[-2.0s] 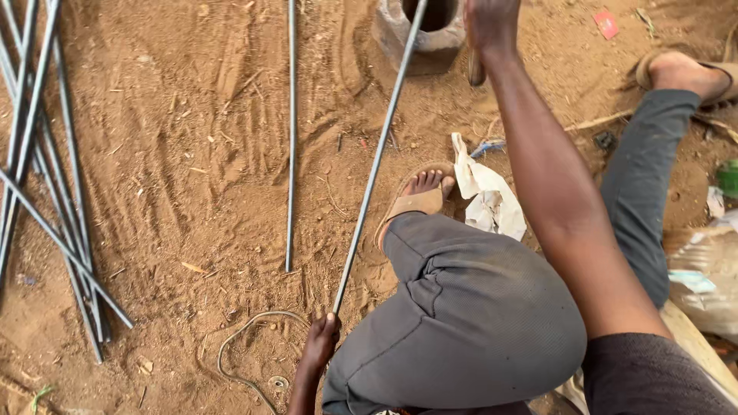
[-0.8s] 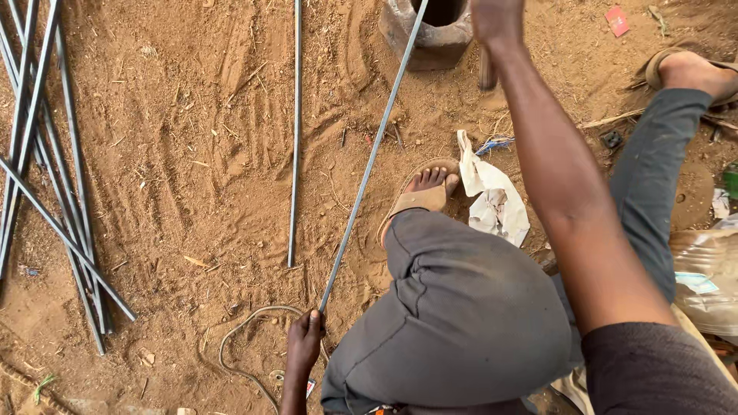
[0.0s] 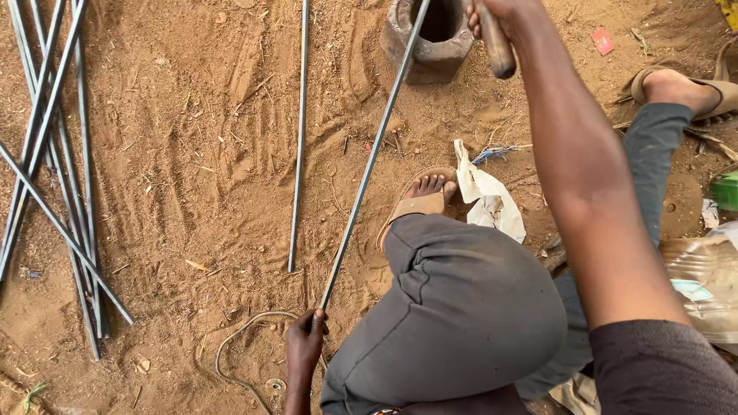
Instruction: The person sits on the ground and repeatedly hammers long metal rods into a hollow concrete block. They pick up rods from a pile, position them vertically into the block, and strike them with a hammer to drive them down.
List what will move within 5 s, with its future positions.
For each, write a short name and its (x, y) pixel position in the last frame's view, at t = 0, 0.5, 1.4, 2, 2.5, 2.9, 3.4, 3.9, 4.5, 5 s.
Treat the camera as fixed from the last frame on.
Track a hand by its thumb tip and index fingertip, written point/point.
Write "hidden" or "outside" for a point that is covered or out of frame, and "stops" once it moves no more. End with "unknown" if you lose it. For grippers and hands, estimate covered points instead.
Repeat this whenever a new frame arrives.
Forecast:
long square metal rod: (372, 156) (373, 157) (483, 31) (489, 9) (448, 68) (423, 65) (423, 65) (423, 65) (458, 22) outside
wooden-handled hammer: (494, 37) (496, 40) (475, 90) (473, 82) (473, 91) (486, 72) (478, 61) (471, 63) (481, 70) (476, 61)
left hand: (320, 312)/(325, 317) (317, 316)/(317, 316) outside outside (447, 47)/(463, 65) (415, 92)/(424, 96) (417, 77)/(428, 81) (421, 71)/(432, 76) outside outside
right hand: outside/(476, 7) outside/(476, 0) (469, 102)/(477, 94) (467, 105)/(475, 95) (466, 101)/(483, 86) (483, 91)/(487, 77) (474, 26)/(473, 17) (471, 50)/(473, 39) (475, 88)/(478, 82) (468, 81)/(484, 63)

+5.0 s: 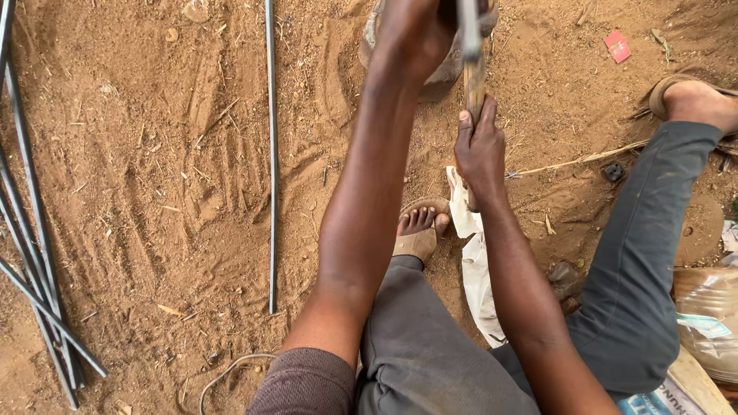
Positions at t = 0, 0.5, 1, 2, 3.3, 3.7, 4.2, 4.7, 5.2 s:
long square metal rod: (468, 29) (408, 104) (396, 152) (382, 186) (468, 113) (472, 103) (403, 117) (402, 131) (403, 126)
wooden-handled hammer: (474, 92) (484, 93) (481, 62) (486, 82) (483, 113) (482, 105) (487, 100) (475, 57) (474, 58)
left hand: outside (401, 145)/(409, 148) (366, 248)/(378, 243) (337, 314)/(350, 312) (456, 70)/(498, 76) (458, 42)/(505, 58) (392, 176)/(399, 174) (389, 183)/(394, 197) (390, 179)/(394, 192)
right hand: (465, 116)/(483, 93) (477, 116)/(487, 92) (475, 62)/(477, 40) (474, 25)/(471, 27) (477, 115)/(494, 92) (473, 117)/(496, 92) (486, 122)/(500, 96) (475, 47)/(488, 18) (468, 49)/(479, 21)

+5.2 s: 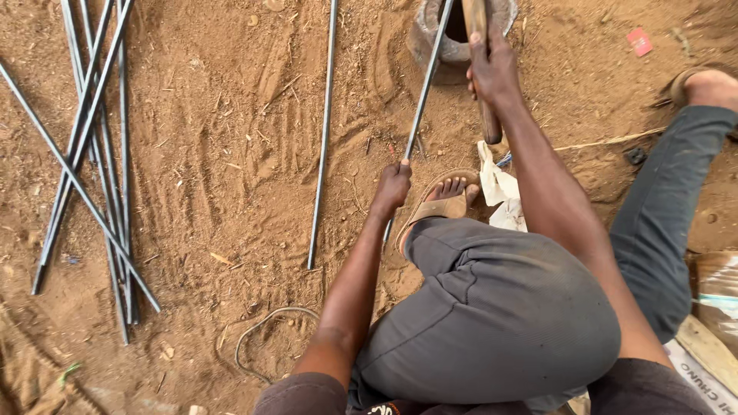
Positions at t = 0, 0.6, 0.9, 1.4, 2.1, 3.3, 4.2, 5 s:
long square metal rod: (419, 115) (408, 149) (399, 163) (395, 179) (400, 102) (404, 27) (490, 17) (513, 0)
wooden-handled hammer: (480, 52) (477, 48) (485, 45) (482, 24) (486, 72) (484, 71) (490, 74) (494, 75)
left hand: (406, 163)/(409, 176) (377, 235)/(380, 250) (365, 270)/(368, 281) (354, 308)/(352, 321) (387, 165)/(383, 169) outside/(424, 14) outside outside
right hand: (474, 42)/(484, 24) (469, 48)/(493, 24) (482, 26)/(500, 3) (477, 22)/outside (480, 90)/(490, 79) (481, 97)/(491, 85) (485, 98)/(501, 82) (486, 101)/(502, 87)

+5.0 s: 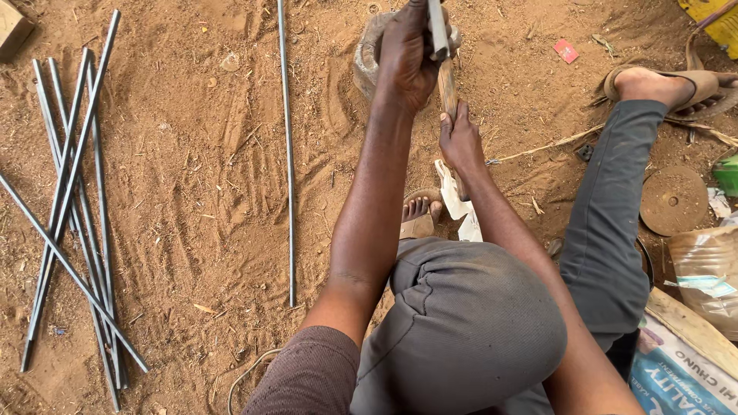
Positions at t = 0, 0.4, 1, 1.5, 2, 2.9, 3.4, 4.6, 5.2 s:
long square metal rod: (437, 29) (440, 31) (401, 106) (394, 88) (397, 90) (388, 155) (380, 186) (377, 190) (367, 200)
wooden-handled hammer: (449, 92) (448, 95) (455, 92) (440, 72) (418, 81) (443, 76) (446, 83) (441, 80) (417, 89)
left hand: outside/(434, 13) outside/(438, 14) (409, 121)/(412, 130) (392, 139)/(393, 140) (399, 123)/(399, 127) (377, 222)/(384, 226) (360, 279)/(369, 286) (352, 354)/(359, 364) (343, 356)/(351, 364)
right hand: (446, 117)/(459, 101) (445, 118)/(462, 100) (451, 114)/(462, 101) (429, 80)/(446, 55) (420, 97)/(427, 81) (435, 71)/(442, 52) (434, 58)/(439, 49) (425, 46)/(424, 41) (402, 46)/(401, 58)

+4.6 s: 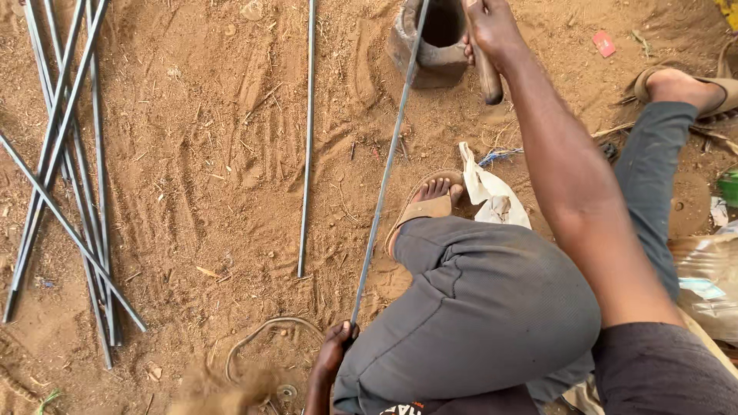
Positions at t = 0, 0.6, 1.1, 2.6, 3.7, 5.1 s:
long square metal rod: (390, 161) (377, 170) (386, 166) (417, 113) (396, 153) (435, 65)
wooden-handled hammer: (482, 48) (453, 56) (492, 57) (494, 76) (485, 56) (475, 60)
left hand: (349, 323)/(356, 333) (340, 325)/(348, 333) (353, 267)/(363, 280) (408, 151)/(415, 160) (369, 235)/(374, 249) (428, 69)/(438, 79)
right hand: (472, 7)/(469, 2) (446, 3)/(440, 18) (489, 62)/(496, 41) (483, 95)/(505, 68) (478, 44)/(490, 18) (474, 63)/(493, 34)

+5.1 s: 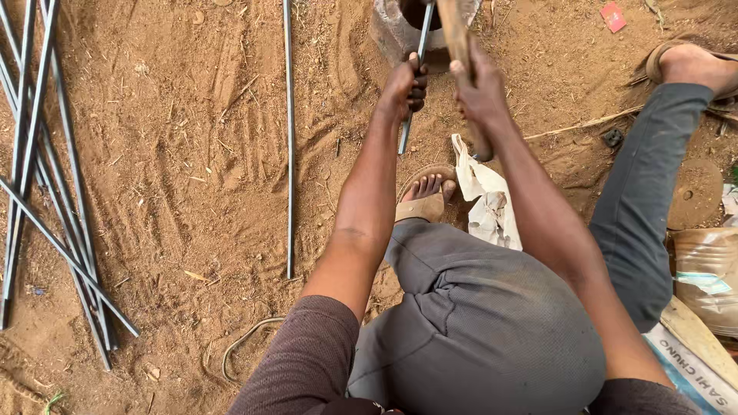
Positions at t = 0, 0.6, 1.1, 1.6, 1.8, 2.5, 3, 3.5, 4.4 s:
long square metal rod: (420, 58) (421, 55) outside outside (428, 43) (415, 64) (417, 48) (415, 39) (160, 197)
wooden-handled hammer: (460, 55) (483, 63) (475, 57) (474, 58) (479, 61) (460, 45) (451, 42) (471, 55) (492, 133)
left hand: (412, 62)/(423, 73) (416, 61)/(426, 67) outside outside (430, 25)/(444, 29) (409, 86)/(423, 81) (414, 86)/(411, 79) (414, 87)/(416, 85) (187, 299)/(157, 304)
right hand: (459, 59)/(478, 25) (473, 80)/(496, 48) (469, 85)/(495, 56) (465, 90)/(494, 62) (470, 91)/(494, 62) (455, 52)/(459, 31) (452, 42)/(471, 10) (466, 80)/(487, 54) (465, 169)/(476, 152)

